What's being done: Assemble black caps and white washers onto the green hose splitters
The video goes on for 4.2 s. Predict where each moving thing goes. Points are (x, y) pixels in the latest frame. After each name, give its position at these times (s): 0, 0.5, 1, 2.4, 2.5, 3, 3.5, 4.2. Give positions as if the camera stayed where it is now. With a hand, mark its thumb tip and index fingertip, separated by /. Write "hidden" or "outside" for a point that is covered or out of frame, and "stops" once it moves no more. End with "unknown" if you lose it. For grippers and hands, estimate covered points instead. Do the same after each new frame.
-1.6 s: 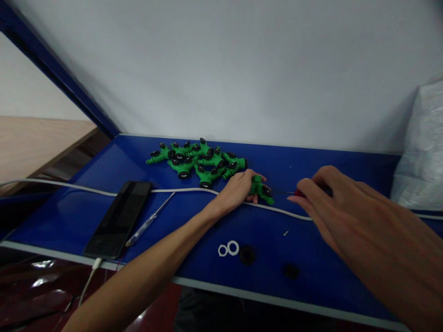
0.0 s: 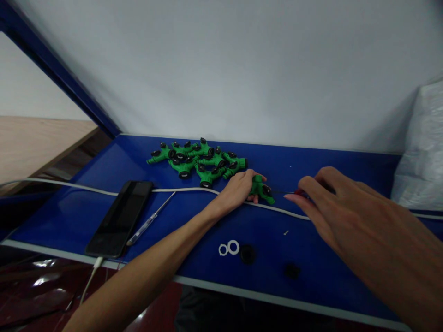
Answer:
right hand: (304, 198)/(300, 204) (314, 201)/(300, 203) (310, 199)/(301, 204) (319, 203)/(289, 195) (315, 200)/(291, 198) (319, 203)/(289, 196) (304, 197)/(291, 193) (315, 200)/(286, 196)

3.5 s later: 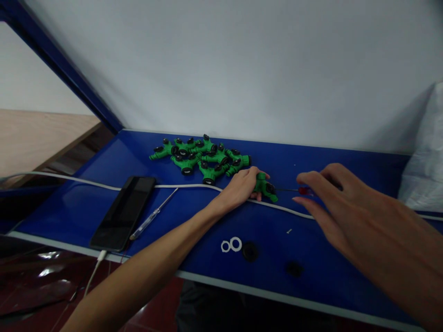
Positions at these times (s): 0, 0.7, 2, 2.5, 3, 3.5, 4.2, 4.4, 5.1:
green Y-shaped hose splitter: (262, 184) (262, 185) (262, 184) (262, 184) (263, 184) (267, 182) (265, 181) (265, 179) (262, 175)
red-handled screwdriver: (303, 191) (299, 191) (302, 193) (300, 195) (297, 196) (314, 199) (318, 214) (318, 217) (317, 245)
left hand: (258, 168)/(271, 180) (259, 169)/(271, 179) (258, 169)/(270, 179) (259, 170)/(271, 179) (259, 171)/(271, 179) (271, 160)/(275, 175) (270, 161)/(274, 174) (271, 161)/(274, 173) (264, 153)/(275, 167)
right hand: (309, 195)/(296, 192) (321, 198)/(290, 194) (305, 197)/(299, 191) (309, 203)/(301, 200) (302, 198)/(298, 191) (319, 201)/(320, 198) (312, 213)/(311, 215) (310, 213)/(310, 215) (313, 275)/(305, 255)

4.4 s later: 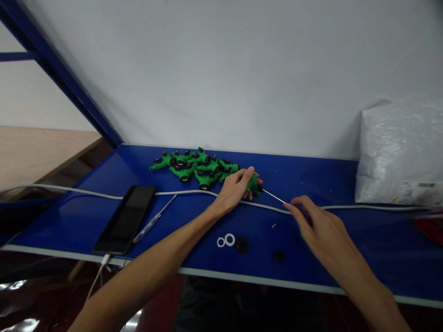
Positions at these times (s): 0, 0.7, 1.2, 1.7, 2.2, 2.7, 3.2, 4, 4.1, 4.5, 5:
red-handled screwdriver: (289, 205) (289, 226) stops
small black valve cap: (278, 255) (278, 255) (290, 248) (257, 198) (250, 188) (249, 188) (244, 184) stops
left hand: (255, 167)/(260, 177) (249, 161)/(260, 173) (243, 163)/(258, 167) (249, 165)/(260, 173) (250, 166)/(259, 175) (246, 165)/(256, 173) (244, 167)/(259, 170) (245, 168)/(260, 168) (245, 168)/(260, 169) (245, 169)/(261, 170) (246, 169)/(260, 173)
right hand: (288, 206)/(289, 209) (293, 258)/(287, 243) (294, 248)/(288, 244) (255, 203)/(258, 196) (248, 191)/(251, 197) (244, 189)/(247, 194) (279, 231)/(273, 226) (277, 234)/(264, 233) (282, 236)/(266, 229) (281, 235)/(269, 231) (283, 231)/(272, 230)

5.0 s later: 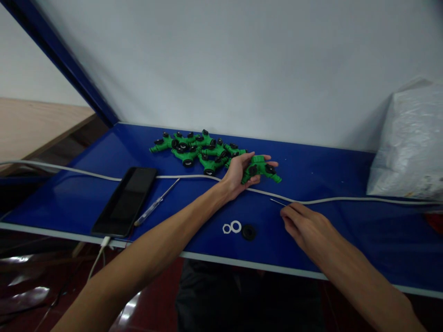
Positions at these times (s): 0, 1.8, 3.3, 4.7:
right hand: (290, 220)/(278, 219) (266, 174)/(258, 172) (267, 183)/(258, 172) unknown

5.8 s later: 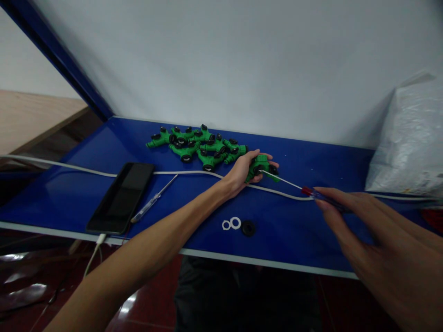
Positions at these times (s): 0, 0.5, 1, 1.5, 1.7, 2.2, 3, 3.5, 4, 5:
red-handled screwdriver: (305, 190) (302, 188) (288, 173) (289, 168) (291, 168) (291, 169) (294, 167) (288, 171) (292, 166) (287, 167)
left hand: (260, 150)/(272, 159) (259, 149)/(270, 159) (252, 149)/(261, 156) (250, 149)/(260, 156) (251, 149)/(261, 156) (251, 150)/(263, 157) (252, 150)/(266, 158) (252, 147)/(267, 156) (253, 147)/(266, 156) (257, 146)/(265, 156)
right hand: (320, 207)/(318, 192) (326, 208)/(310, 191) (299, 181)/(280, 179) (292, 173)/(285, 173) (292, 173)/(285, 174) (292, 171)/(287, 174) (318, 179)/(288, 171) (320, 180)/(286, 176) (319, 174)/(287, 169) (299, 171)/(280, 171)

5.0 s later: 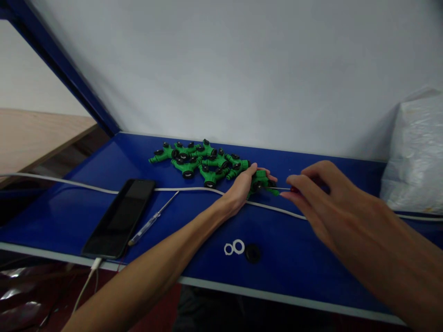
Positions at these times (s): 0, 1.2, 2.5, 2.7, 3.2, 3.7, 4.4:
right hand: (307, 195)/(285, 192) (305, 196)/(287, 193) (304, 198)/(286, 194) (302, 197)/(282, 190) (293, 196)/(290, 191) (300, 196)/(285, 195) (285, 196)/(285, 196)

